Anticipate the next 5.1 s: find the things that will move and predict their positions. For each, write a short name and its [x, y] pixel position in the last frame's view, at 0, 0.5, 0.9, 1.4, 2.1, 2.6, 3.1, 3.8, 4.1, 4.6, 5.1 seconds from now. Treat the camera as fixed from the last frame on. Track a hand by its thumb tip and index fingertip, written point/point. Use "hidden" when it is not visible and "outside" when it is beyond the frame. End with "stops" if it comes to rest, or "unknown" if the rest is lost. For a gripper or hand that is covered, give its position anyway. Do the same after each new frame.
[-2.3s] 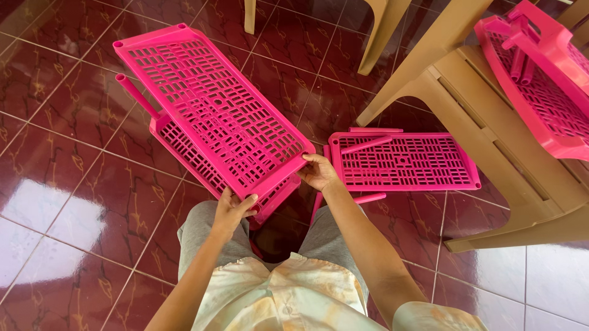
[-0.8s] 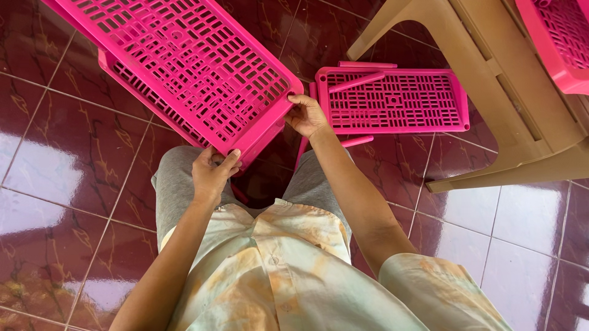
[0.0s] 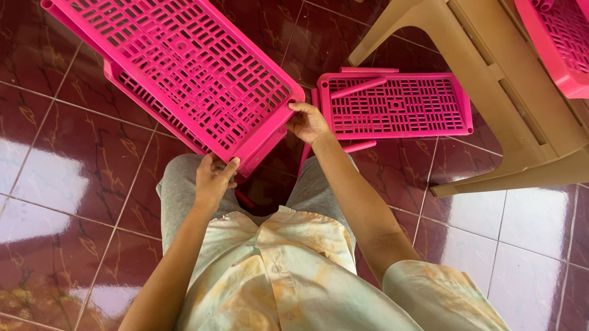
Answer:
pink plastic tiered rack: [187, 61] [190, 59] [202, 54] [205, 60] [212, 76] [206, 68] [180, 70] [246, 46] [257, 40] [266, 31] [268, 34]
left hand: [238, 158]/[229, 154] [258, 151]/[259, 148] [273, 143]/[278, 130] [111, 120]/[97, 122] [130, 147]/[107, 129] [132, 154]/[118, 146] [125, 162]/[102, 159] [255, 166]/[237, 146] [216, 156]/[178, 147] [201, 122]/[181, 107] [209, 129]/[183, 109]
right hand: [291, 103]/[290, 100] [302, 91]/[300, 87] [275, 129]/[287, 121] [295, 120]/[302, 109] [331, 62]/[344, 57] [295, 50]/[316, 49] [231, 69]/[258, 64] [236, 131]/[248, 122] [266, 126]/[273, 114] [283, 127]/[287, 113] [278, 136]/[292, 112]

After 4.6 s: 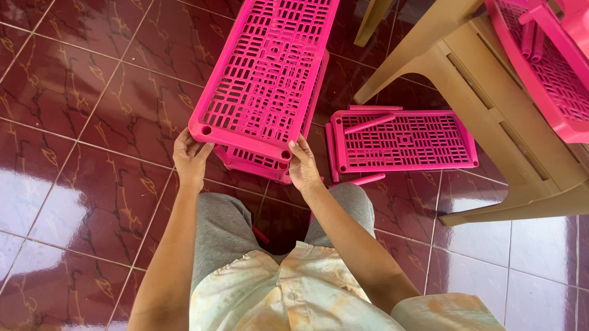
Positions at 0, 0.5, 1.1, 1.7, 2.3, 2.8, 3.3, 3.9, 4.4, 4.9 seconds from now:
left hand: [211, 141]/[192, 127] [218, 147]/[194, 129] [214, 148]/[187, 127] [205, 134]/[194, 122] [204, 128]/[207, 134] [218, 149]/[212, 141] [216, 144]/[210, 132] [219, 145]/[216, 132] [217, 143]/[212, 129] [217, 146]/[210, 130]
right hand: [288, 145]/[292, 131] [284, 153]/[297, 131] [282, 165]/[305, 140] [286, 164]/[304, 144] [290, 157]/[304, 140] [291, 155]/[301, 140] [290, 156]/[300, 142] [291, 158]/[302, 140] [290, 159]/[299, 139] [286, 168]/[303, 138]

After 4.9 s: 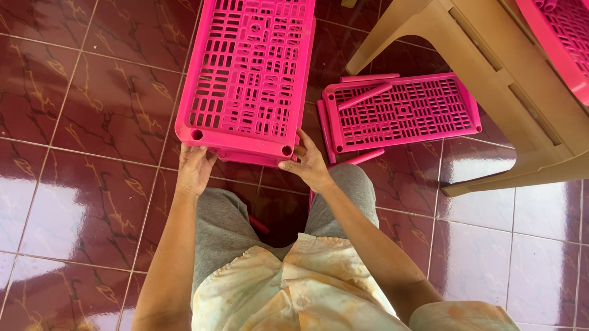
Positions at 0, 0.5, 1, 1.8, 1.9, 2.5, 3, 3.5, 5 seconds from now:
pink plastic tiered rack: [253, 42] [255, 40] [256, 42] [259, 43] [259, 44] [212, 54] [205, 71] [216, 78] [218, 105]
left hand: [205, 147]/[196, 131] [205, 146]/[196, 125] [194, 134]/[192, 124] [196, 135]/[192, 127] [199, 137]/[196, 128] [229, 164]/[215, 154] [285, 152]/[292, 160] [120, 126]/[90, 146] [235, 186]/[235, 183]
right hand: [281, 163]/[296, 127] [282, 158]/[298, 125] [281, 159]/[299, 131] [289, 153]/[297, 134] [287, 153]/[292, 134] [305, 128]/[305, 114] [285, 132]/[327, 115] [319, 124]/[329, 100] [306, 178]/[321, 156]

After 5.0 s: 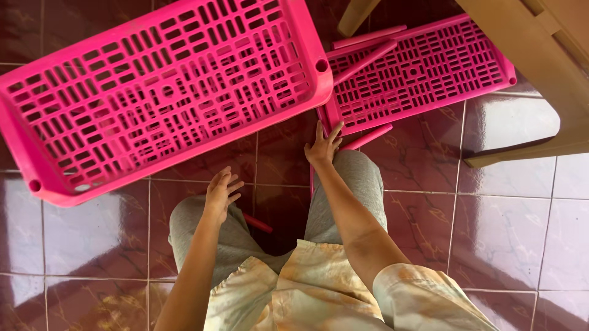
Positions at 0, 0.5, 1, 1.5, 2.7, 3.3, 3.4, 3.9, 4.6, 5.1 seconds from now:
pink plastic tiered rack: [168, 95] [168, 95] [168, 95] [168, 95] [156, 73] [152, 74] [153, 74] [152, 74] [153, 80] [156, 86]
pink plastic tube: [323, 118] [321, 125] [317, 127] [288, 191] [389, 15] outside outside [340, 2] [339, 6] [334, 28]
pink plastic tube: [312, 182] [312, 182] [289, 173] [248, 235] [272, 112] [270, 114] [271, 115] [268, 118] [257, 137] [212, 192]
left hand: [227, 173]/[228, 167] [263, 169]/[265, 165] [300, 187]/[291, 165] [271, 166]/[272, 162] [275, 73]/[270, 67] [275, 75]/[271, 68] [276, 76]/[272, 69] [275, 76]/[272, 69] [260, 74]/[262, 76] [260, 130]/[243, 100]
right hand: [306, 148]/[320, 120] [316, 161]/[315, 131] [307, 156]/[312, 145] [299, 190]/[291, 183] [317, 42]/[328, 27] [305, 50]/[311, 37] [304, 52]/[311, 39] [301, 57]/[310, 45] [310, 63]/[342, 47] [304, 80]/[318, 51]

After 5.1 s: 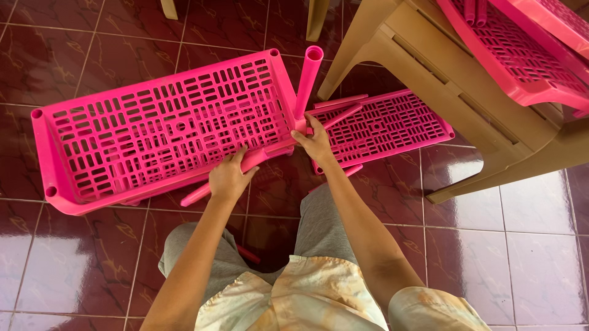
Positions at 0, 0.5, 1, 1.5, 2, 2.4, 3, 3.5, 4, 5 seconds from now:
pink plastic tiered rack: [180, 130] [164, 107] [143, 103] [141, 104] [139, 106] [134, 110] [130, 114] [130, 112] [133, 111] [131, 117]
pink plastic tube: [306, 85] [259, 147] [151, 188] [111, 226] stops
pink plastic tube: [224, 178] [173, 182] [169, 216] [230, 209] [326, 139] [298, 115] [275, 116] [243, 120] [244, 114] [231, 135]
left hand: [257, 170]/[244, 146] [207, 159]/[185, 142] [154, 197]/[155, 196] [225, 200]/[224, 197] [238, 174]/[225, 144] [227, 174]/[220, 158] [225, 177]/[217, 159] [226, 179]/[218, 162] [231, 177]/[220, 162] [240, 166]/[233, 160]
right hand: [293, 132]/[304, 114] [258, 175]/[267, 164] [193, 226]/[189, 204] [260, 221]/[252, 207] [282, 157]/[283, 147] [260, 136]/[262, 126] [245, 149]/[244, 139] [233, 157]/[232, 145] [237, 157]/[237, 144] [222, 171]/[220, 139]

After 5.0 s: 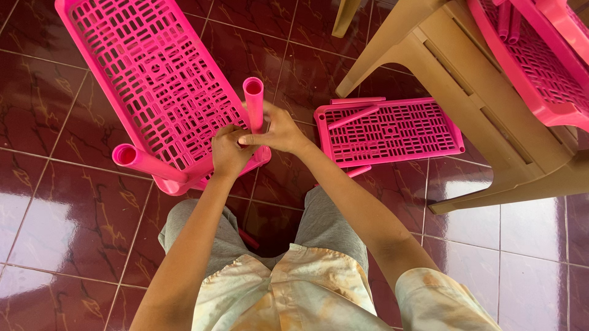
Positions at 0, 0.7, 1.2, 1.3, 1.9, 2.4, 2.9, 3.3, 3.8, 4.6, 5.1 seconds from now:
pink plastic tiered rack: [159, 74] [162, 71] [162, 73] [163, 73] [158, 69] [161, 67] [166, 82] [180, 107] [183, 106] [201, 106] [196, 108]
pink plastic tube: [153, 166] [153, 166] [153, 166] [153, 166] [153, 166] [153, 166] [207, 161] [300, 143] [297, 152] [330, 63] [330, 63]
pink plastic tube: [255, 109] [260, 109] [258, 109] [258, 109] [255, 106] [251, 106] [270, 106] [306, 68] [318, 67] [305, 16] hidden
left hand: [256, 142]/[250, 135] [252, 145]/[249, 137] [255, 143]/[250, 133] [253, 142]/[249, 137] [256, 140]/[250, 136] [249, 153]/[238, 135] [253, 171]/[240, 148] [303, 192]/[309, 176] [219, 172]/[203, 148] [238, 153]/[227, 145] [247, 154]/[244, 142]
right hand: [243, 142]/[245, 110] [243, 103]/[250, 123] [237, 127]/[246, 127] [243, 134]/[253, 121] [254, 136]/[259, 127] [260, 151]/[278, 119] [251, 139]/[263, 131] [289, 109]/[301, 103] [292, 155]/[288, 148] [319, 140]/[327, 132] [297, 187]/[312, 162]

